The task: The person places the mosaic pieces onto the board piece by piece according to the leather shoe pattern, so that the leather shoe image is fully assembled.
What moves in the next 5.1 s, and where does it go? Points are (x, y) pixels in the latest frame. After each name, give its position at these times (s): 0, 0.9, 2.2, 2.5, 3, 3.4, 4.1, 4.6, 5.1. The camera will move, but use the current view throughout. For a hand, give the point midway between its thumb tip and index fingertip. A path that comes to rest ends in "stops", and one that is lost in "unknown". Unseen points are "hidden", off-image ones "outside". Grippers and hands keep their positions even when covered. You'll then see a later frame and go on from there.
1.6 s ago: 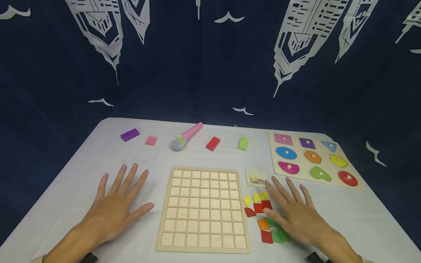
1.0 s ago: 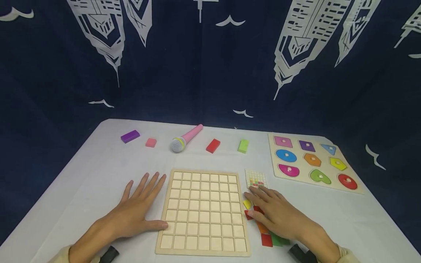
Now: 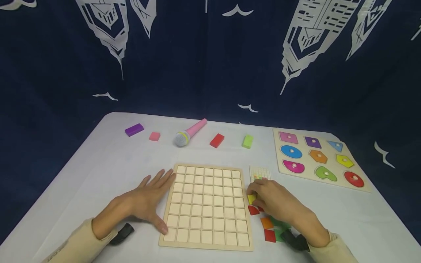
yellow quarter-circle tile: (251, 198) (248, 193) (213, 206) (206, 201) (198, 200) (194, 201) (187, 200) stops
right hand: (255, 200) (251, 196) (216, 207) (209, 203) (202, 203) (199, 202) (190, 202) stops

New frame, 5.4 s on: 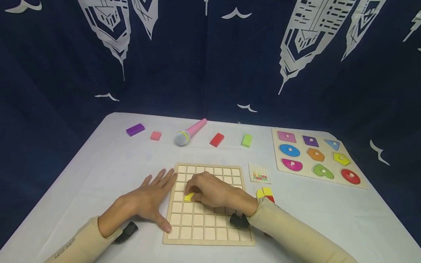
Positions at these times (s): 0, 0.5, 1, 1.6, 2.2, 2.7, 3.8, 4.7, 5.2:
yellow quarter-circle tile: (261, 194) (261, 194) (261, 194) (261, 194) (261, 194) (261, 193) (234, 188) (211, 196) (209, 198)
right hand: (193, 198) (194, 198) (216, 191) (257, 192) (264, 193) (263, 196) (236, 186) (213, 194) (213, 197)

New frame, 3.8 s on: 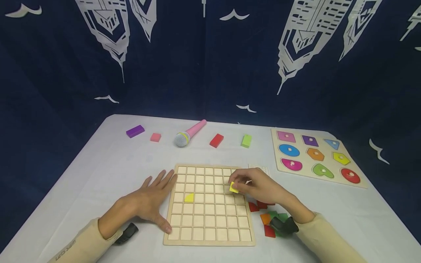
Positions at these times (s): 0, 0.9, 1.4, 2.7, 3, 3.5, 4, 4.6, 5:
yellow quarter-circle tile: (234, 188) (210, 197) stops
yellow square tile: (267, 191) (267, 191) (267, 191) (267, 191) (267, 191) (268, 192) (269, 193) (267, 188) (247, 186)
right hand: (235, 186) (213, 195) (213, 198) (259, 192) (269, 194) (270, 194) (271, 196) (268, 190) (249, 186)

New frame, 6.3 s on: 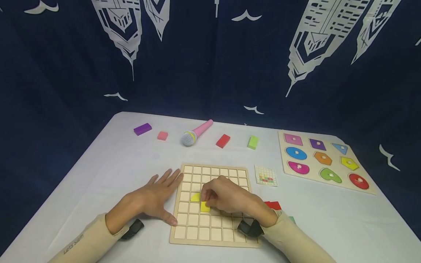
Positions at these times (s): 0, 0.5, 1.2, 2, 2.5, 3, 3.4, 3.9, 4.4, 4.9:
orange square tile: (273, 222) (273, 222) (273, 222) (273, 222) (271, 221) (271, 220) (270, 219) (264, 220) (258, 212) (217, 206)
right hand: (210, 203) (211, 208) (210, 210) (259, 203) (274, 223) (272, 222) (270, 222) (267, 223) (260, 214) (221, 207)

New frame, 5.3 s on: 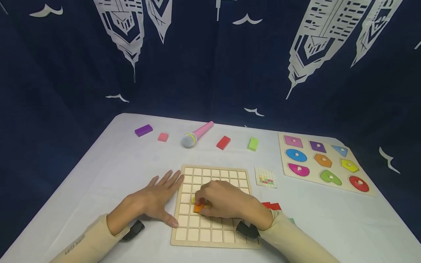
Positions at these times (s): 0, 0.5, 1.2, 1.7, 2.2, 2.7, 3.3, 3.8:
green square tile: (286, 236) (286, 236) (286, 236) (286, 236) (286, 236) (286, 236) (283, 230) (272, 221)
right hand: (204, 210) (199, 212) (209, 223) (250, 229) (276, 219) (291, 235) (288, 237) (275, 223)

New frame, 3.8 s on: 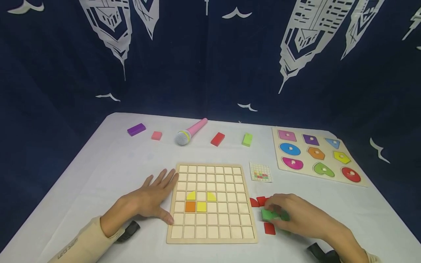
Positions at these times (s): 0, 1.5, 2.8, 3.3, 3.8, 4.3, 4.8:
green square tile: (267, 216) (202, 214) (190, 219) stops
right hand: (270, 218) (209, 215) (197, 225) (233, 215) (264, 205) (264, 203) (262, 201)

